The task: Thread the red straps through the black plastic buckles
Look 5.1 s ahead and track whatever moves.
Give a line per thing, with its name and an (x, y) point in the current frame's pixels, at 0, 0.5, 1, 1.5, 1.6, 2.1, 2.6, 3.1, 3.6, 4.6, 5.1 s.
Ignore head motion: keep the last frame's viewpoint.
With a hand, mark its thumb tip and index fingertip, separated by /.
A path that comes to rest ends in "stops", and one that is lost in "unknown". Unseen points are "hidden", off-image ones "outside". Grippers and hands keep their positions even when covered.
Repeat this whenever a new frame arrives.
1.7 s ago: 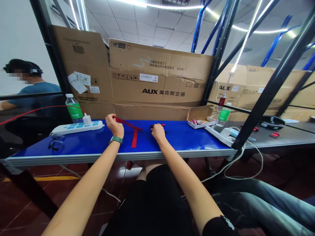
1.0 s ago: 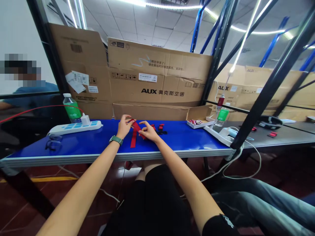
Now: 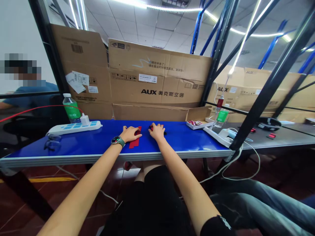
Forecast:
red strap: (151, 127) (147, 123) (142, 129) (142, 130) (141, 130) (139, 127) (137, 126) (130, 122) (146, 132) (140, 134) (140, 134)
red strap: (161, 127) (161, 127) (161, 127) (161, 127) (161, 127) (161, 127) (161, 127) (161, 127) (161, 127) (157, 122) (155, 120)
left hand: (142, 135)/(140, 132) (141, 132)/(140, 127) (141, 132)/(144, 129) (141, 132)/(141, 130) (141, 132)/(141, 130) (141, 130)/(142, 125) (138, 126)/(137, 127) (120, 115)/(120, 116) (138, 129)/(138, 128) (139, 132)/(140, 130) (139, 129)/(140, 124)
right hand: (151, 129)/(152, 126) (151, 124)/(149, 122) (145, 127)/(145, 129) (147, 126)/(146, 128) (146, 126)/(146, 128) (149, 127)/(149, 121) (141, 130)/(142, 127) (153, 130)/(154, 126) (143, 130)/(142, 129) (156, 128)/(156, 126) (155, 123)/(154, 121)

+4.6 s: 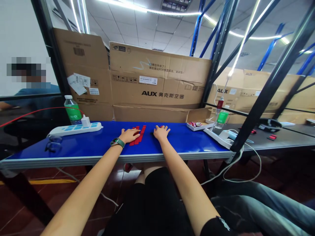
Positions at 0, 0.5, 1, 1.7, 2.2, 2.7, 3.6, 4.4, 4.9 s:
red strap: (157, 124) (156, 121) (145, 129) (144, 129) (144, 129) (153, 125) (147, 129) (141, 122) (138, 125)
left hand: (139, 134)/(141, 131) (139, 130)/(141, 125) (139, 131)/(146, 127) (139, 132)/(145, 130) (140, 131)/(144, 128) (140, 129)/(142, 126) (142, 130)/(144, 128) (129, 121)/(132, 117) (129, 120)/(129, 117)
right hand: (156, 129)/(157, 127) (155, 124)/(154, 122) (149, 127)/(146, 127) (145, 130)/(145, 130) (146, 129)/(146, 129) unknown

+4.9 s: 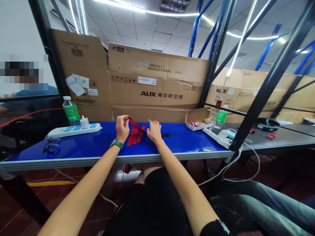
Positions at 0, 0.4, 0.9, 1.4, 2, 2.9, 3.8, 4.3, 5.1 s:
red strap: (130, 138) (130, 138) hidden hidden hidden hidden (126, 137) (127, 137) (126, 130)
red strap: (140, 136) (140, 136) (140, 133) (138, 133) (134, 131) stops
red strap: (136, 126) (144, 128) (142, 138) (140, 135) (137, 136) stops
left hand: (127, 120)/(128, 118) (138, 127)/(140, 122) (141, 136)/(143, 133) unknown
right hand: (149, 129)/(149, 121) (143, 126)/(143, 126) (148, 131)/(147, 130) (143, 136)/(144, 136) (153, 129)/(152, 126) (153, 132)/(152, 130) (141, 138)/(141, 133) (143, 134)/(142, 128) (153, 132)/(152, 131)

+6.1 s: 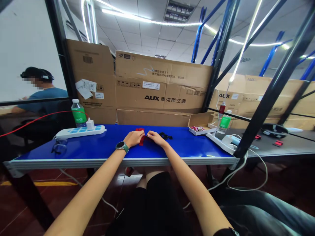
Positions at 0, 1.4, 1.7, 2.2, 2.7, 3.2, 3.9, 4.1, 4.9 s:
red strap: (142, 138) (137, 132) (141, 133) (141, 134) (143, 133) stops
black plastic buckle: (147, 136) (138, 130) (143, 132) stops
left hand: (143, 135)/(143, 137) (141, 132)/(141, 129) (143, 133)/(143, 134) (146, 136)/(144, 135) stops

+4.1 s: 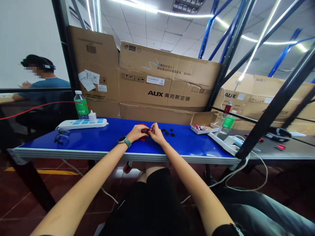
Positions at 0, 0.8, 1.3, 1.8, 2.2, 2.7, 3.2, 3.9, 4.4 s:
red strap: (147, 131) (147, 130) (147, 131) (144, 127) (139, 128) (122, 136) stops
left hand: (148, 135)/(149, 130) (149, 133)/(149, 129) (147, 129)/(148, 126) (143, 126)/(146, 124) (137, 130)/(140, 129) (147, 134)/(146, 136) (149, 139)/(150, 137) stops
right hand: (150, 132)/(151, 128) (148, 133)/(149, 129) (145, 135)/(146, 128) (147, 131)/(146, 127) (148, 135)/(147, 130) (164, 133)/(162, 132) (160, 130)/(158, 127) (163, 132)/(163, 130) (170, 129)/(168, 128)

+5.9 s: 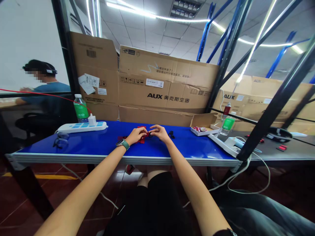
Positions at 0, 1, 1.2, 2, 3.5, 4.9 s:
red strap: (146, 134) (147, 134) (147, 134) (153, 135) (145, 129) (145, 129)
black plastic buckle: (150, 132) (148, 133) (148, 134) (157, 131) (148, 127) (148, 129)
right hand: (150, 134)/(151, 129) (148, 135)/(149, 133) (148, 133)/(148, 134) (157, 132)/(158, 131) (149, 130)/(147, 129) (148, 131)/(149, 128)

